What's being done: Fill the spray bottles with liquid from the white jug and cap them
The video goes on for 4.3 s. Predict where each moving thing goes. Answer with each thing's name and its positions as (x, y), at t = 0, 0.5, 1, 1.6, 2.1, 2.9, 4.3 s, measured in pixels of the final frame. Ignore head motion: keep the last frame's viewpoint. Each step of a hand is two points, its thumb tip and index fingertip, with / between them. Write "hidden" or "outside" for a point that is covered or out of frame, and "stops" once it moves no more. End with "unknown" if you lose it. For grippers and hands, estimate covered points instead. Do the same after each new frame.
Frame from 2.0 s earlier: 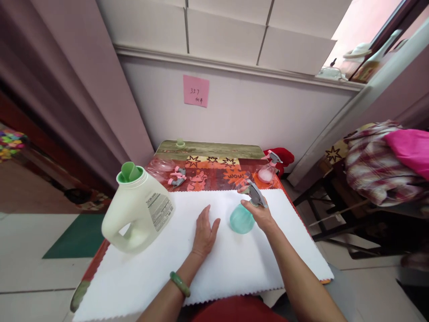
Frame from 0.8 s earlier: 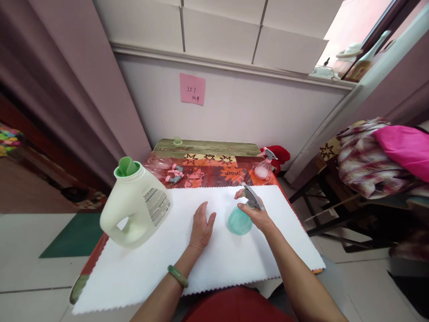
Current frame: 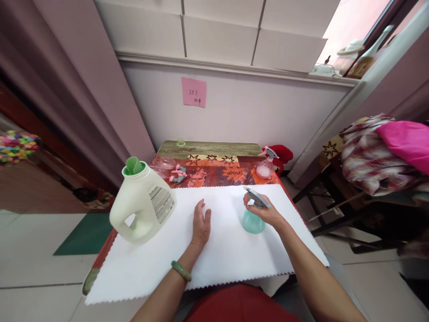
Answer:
teal spray bottle with grey trigger: (254, 216) (253, 217) (252, 213) (251, 214) (250, 217) (249, 216) (246, 197)
right hand: (247, 207)/(245, 204) (247, 207)/(244, 204) (247, 202)/(247, 199) (246, 202)/(243, 196) (245, 205)/(243, 201) (246, 206)/(242, 190) (241, 197)/(248, 189)

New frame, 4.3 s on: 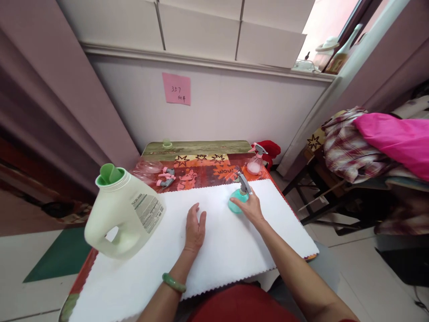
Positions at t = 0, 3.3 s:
teal spray bottle with grey trigger: (239, 197) (263, 176)
left hand: (203, 213)/(200, 204) (179, 182)/(172, 175)
right hand: (233, 197)/(240, 188) (238, 204)/(237, 204)

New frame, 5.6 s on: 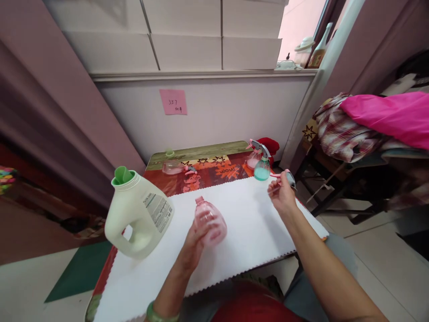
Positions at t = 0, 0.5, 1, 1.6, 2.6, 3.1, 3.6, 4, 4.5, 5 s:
white jug with green spout: (139, 216) (139, 216) (139, 216) (139, 216) (162, 224) (175, 231) (172, 234) (172, 230) (161, 224) (163, 213)
clear pink bottle: (210, 223) (219, 186) (220, 190) stops
grey and pink spray head with tube: (288, 179) (269, 179) (258, 198) stops
left hand: (206, 223)/(209, 213) (228, 192)/(213, 182) (232, 199)/(209, 184) (227, 221)/(208, 202) (148, 225)/(138, 233) (166, 227)/(154, 226) (170, 273)/(150, 260) (179, 257)/(165, 243) (160, 253)/(142, 240) (165, 237)/(144, 222)
right hand: (280, 168)/(278, 180) (259, 182)/(265, 179) (262, 203)/(262, 195) (263, 205)/(267, 194) (244, 216)/(243, 208) (200, 212)/(197, 195) (204, 208)/(199, 195) (207, 203)/(202, 200) (213, 193)/(203, 197) (215, 188)/(206, 189)

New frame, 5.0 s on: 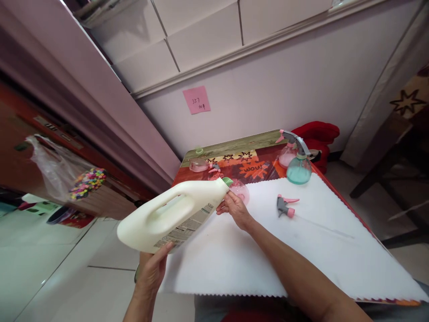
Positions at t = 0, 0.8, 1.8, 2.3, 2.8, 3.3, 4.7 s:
white jug with green spout: (172, 216) (171, 212) (170, 210) (169, 209) stops
left hand: (171, 240)/(160, 221) (171, 236)/(160, 217) (169, 235)/(159, 216) (169, 234)/(158, 214) (167, 233)/(159, 215) (167, 231)/(157, 212) (167, 230)/(157, 211)

